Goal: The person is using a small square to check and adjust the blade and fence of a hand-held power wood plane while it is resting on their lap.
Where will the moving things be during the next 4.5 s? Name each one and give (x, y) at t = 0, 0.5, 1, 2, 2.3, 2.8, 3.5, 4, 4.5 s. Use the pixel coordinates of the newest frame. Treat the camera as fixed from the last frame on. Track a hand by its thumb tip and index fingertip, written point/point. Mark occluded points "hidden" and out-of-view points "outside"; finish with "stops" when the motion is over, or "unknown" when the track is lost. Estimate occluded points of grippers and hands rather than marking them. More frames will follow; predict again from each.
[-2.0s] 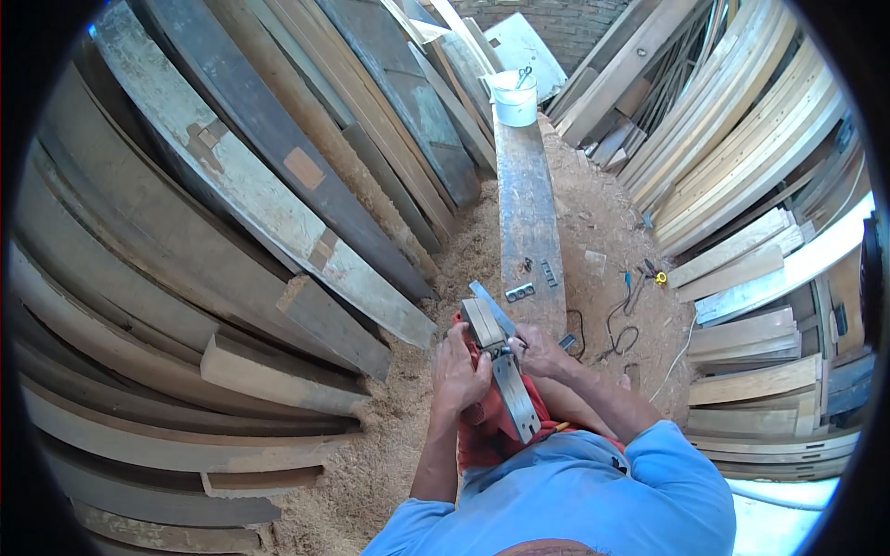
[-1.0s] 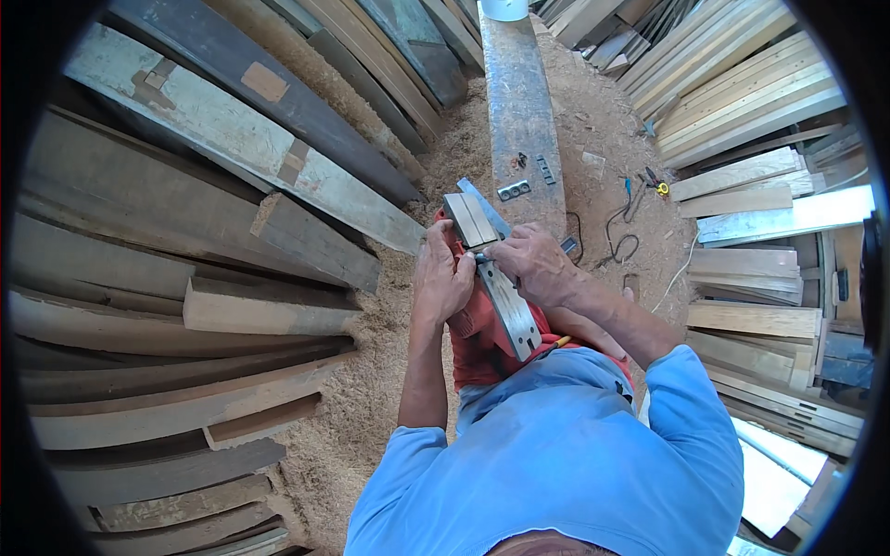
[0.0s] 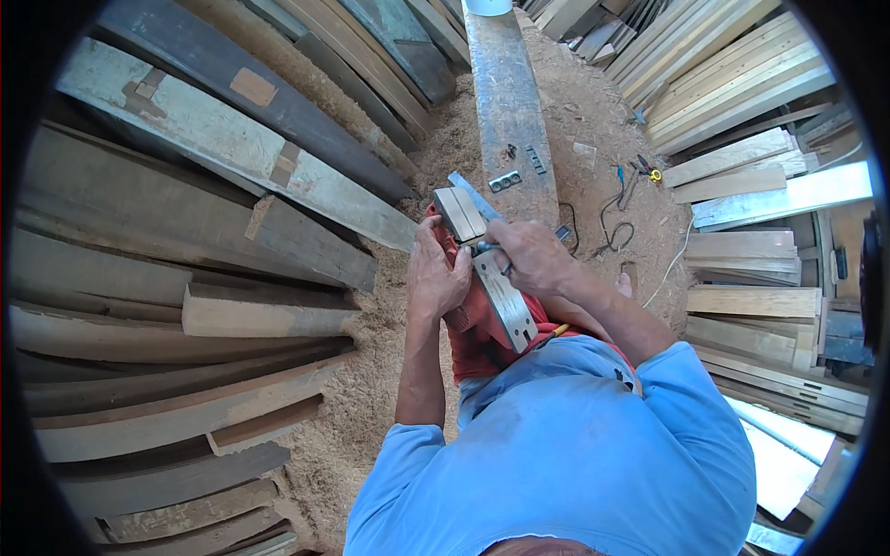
steel try square with black handle: (481, 204) (481, 204) (481, 204) (481, 204) (481, 204) (481, 204) (481, 204) (524, 245) (543, 310)
metal T-handle socket wrench: (487, 247) (483, 247) (500, 240) (497, 241) (491, 244) (500, 240) (536, 202) stops
left hand: (462, 249)/(432, 218) (462, 249)/(432, 218) (462, 250)/(432, 217) (462, 250)/(432, 217) (461, 249)/(433, 215) (464, 251)/(435, 215) (452, 247)/(420, 219) (443, 243)/(414, 218) (454, 231)/(426, 208)
right hand: (494, 251)/(494, 240) (498, 254)/(495, 247) (505, 249)/(498, 239) (514, 249)/(506, 240) (503, 250)/(502, 243) (493, 237)/(501, 237) (542, 219)/(548, 203) (555, 220)/(559, 218) (597, 274)/(590, 271)

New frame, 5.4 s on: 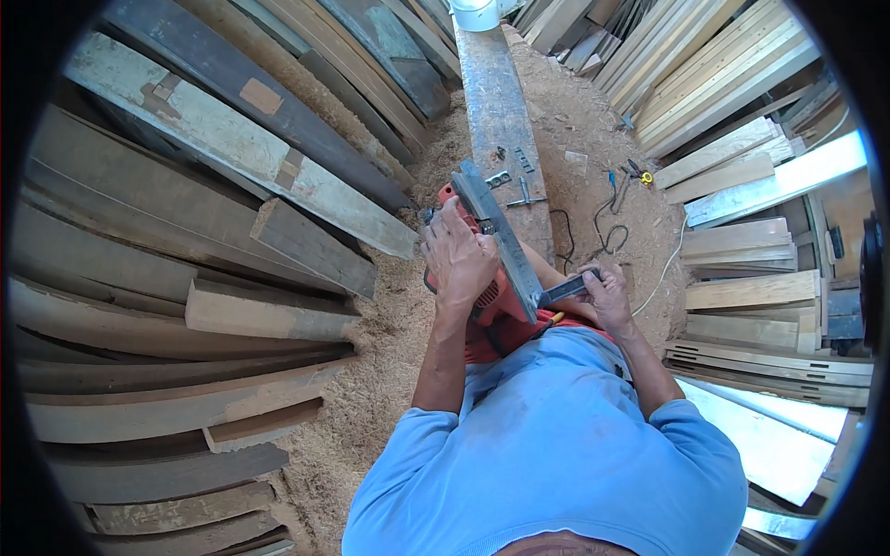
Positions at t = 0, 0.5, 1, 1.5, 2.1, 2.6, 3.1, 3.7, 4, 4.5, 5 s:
red electric hand planer: (491, 264) (474, 259) (467, 256) (463, 257) (476, 259) (486, 259) stops
steel try square with black handle: (509, 242) (504, 237) (536, 256) (538, 257) (508, 238) (487, 225) (470, 216) (470, 222) (469, 217) stops
left hand: (474, 237)/(450, 199) (438, 226)/(415, 209) (421, 210)/(416, 203) (416, 215)/(416, 205) (436, 214)/(420, 200) (455, 212)/(433, 195) (452, 212)/(430, 196) (464, 212)/(437, 192) (469, 212)/(440, 192) (478, 210)/(449, 186) (470, 211)/(445, 190)
right hand: (586, 273)/(578, 272) (579, 269)/(574, 270) (564, 261)/(560, 262) (565, 257)/(560, 260) (579, 258)/(571, 259) (587, 264)/(579, 263) (594, 268)/(586, 265) (595, 276)/(587, 273) stops

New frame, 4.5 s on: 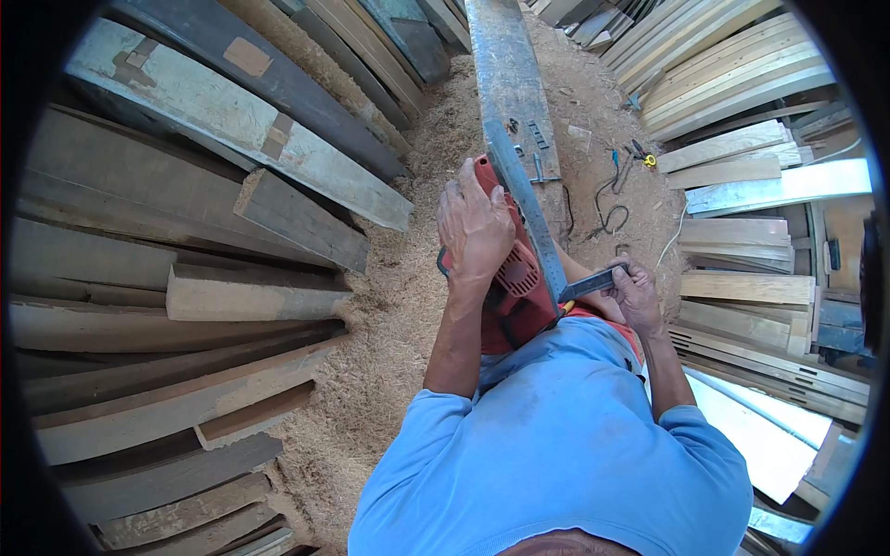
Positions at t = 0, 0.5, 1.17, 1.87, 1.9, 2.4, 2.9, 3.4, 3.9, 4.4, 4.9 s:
red electric hand planer: (517, 247) (509, 246) (482, 241) (487, 239) (485, 241) (489, 239) (485, 242) (491, 241) (509, 248) (505, 266) (497, 246)
steel try square with black handle: (533, 218) (531, 217) (569, 194) (514, 185) (509, 183) (475, 161) stops
metal T-handle socket wrench: (540, 174) (540, 174) (540, 174) (540, 174) (540, 174) (537, 182) (551, 183) (514, 208) (512, 215) stops
left hand: (497, 191)/(465, 162) (488, 192)/(459, 166) (450, 201)/(417, 182) (462, 219)/(424, 183) (461, 219)/(423, 183) (468, 216)/(428, 181) (466, 214)/(425, 177) (471, 210)/(428, 174) (488, 210)/(446, 172) (495, 221)/(453, 178) (488, 219)/(441, 175)
right hand: (616, 269)/(608, 264) (613, 266)/(604, 265) (615, 236)/(606, 233) (553, 209)/(556, 202) (553, 209)/(557, 200) (535, 192)/(532, 185) (555, 172)/(556, 181) (525, 215)/(510, 197) (510, 212)/(501, 202) (511, 206)/(523, 211) (512, 216)/(512, 210)

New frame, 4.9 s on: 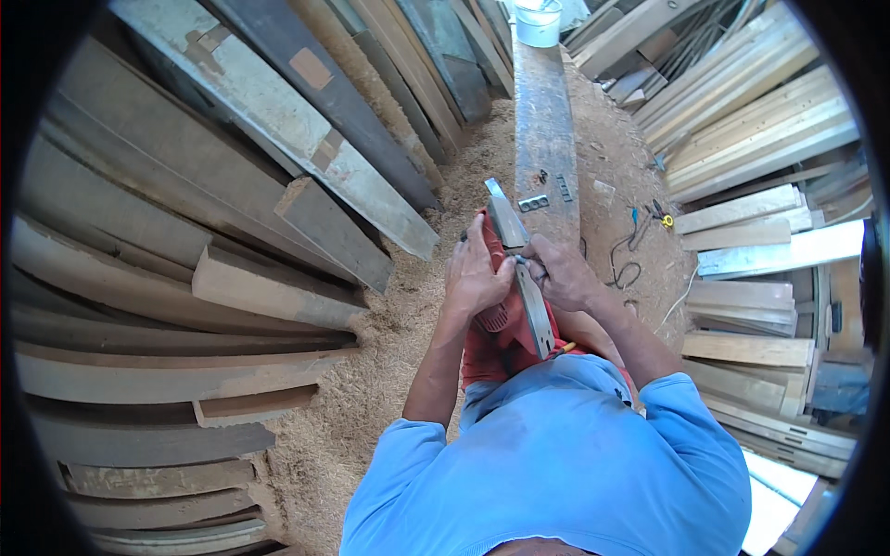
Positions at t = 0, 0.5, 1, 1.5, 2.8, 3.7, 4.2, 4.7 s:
left hand: (509, 260)/(474, 214) (504, 257)/(468, 211) (513, 261)/(474, 216) (499, 257)/(465, 215) (502, 266)/(471, 218) (493, 252)/(463, 215) (509, 264)/(476, 217) (506, 271)/(482, 221)

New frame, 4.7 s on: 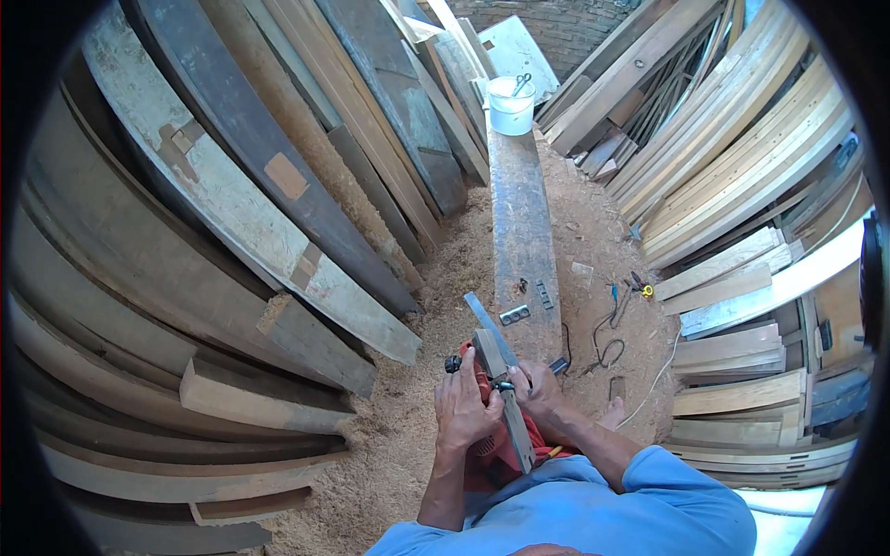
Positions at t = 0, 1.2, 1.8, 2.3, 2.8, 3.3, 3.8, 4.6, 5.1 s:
metal T-handle socket wrench: (515, 382) (490, 381) (494, 380) (507, 374) (492, 381) (511, 386) (514, 382) (503, 379) (496, 379)
left hand: (489, 394)/(463, 347) (469, 373)/(447, 339) (482, 376)/(446, 336) (475, 375)/(446, 336) (472, 378)/(446, 339) (493, 389)/(463, 344) (496, 389)/(468, 341) (481, 381)/(448, 337) (479, 383)/(447, 339)
right hand: (509, 370)/(515, 380) (504, 388)/(499, 381) (506, 391)/(503, 383) (519, 383)/(512, 369) (508, 389)/(502, 382) (503, 382)/(513, 385) (512, 376)/(518, 381) (519, 387)/(514, 380) (512, 389)/(508, 383)

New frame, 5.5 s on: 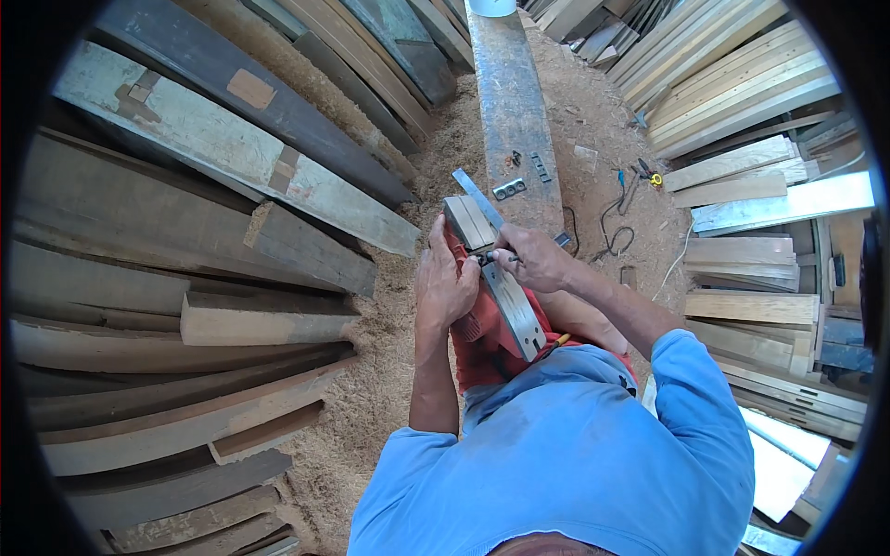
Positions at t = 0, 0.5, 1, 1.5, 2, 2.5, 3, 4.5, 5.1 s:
left hand: (470, 261)/(434, 215) (465, 258)/(434, 216) (476, 260)/(439, 216) (484, 276)/(453, 220) (483, 265)/(438, 217) (473, 260)/(429, 219) (472, 266)/(435, 216) (467, 269)/(439, 218) (465, 271)/(436, 219)
right hand: (499, 258)/(501, 247) (519, 265)/(507, 258) (499, 254)/(502, 249) (509, 252)/(516, 260) (506, 255)/(507, 252) (518, 260)/(512, 253) (500, 248)/(507, 249) (494, 251)/(502, 254) (506, 266)/(505, 255)

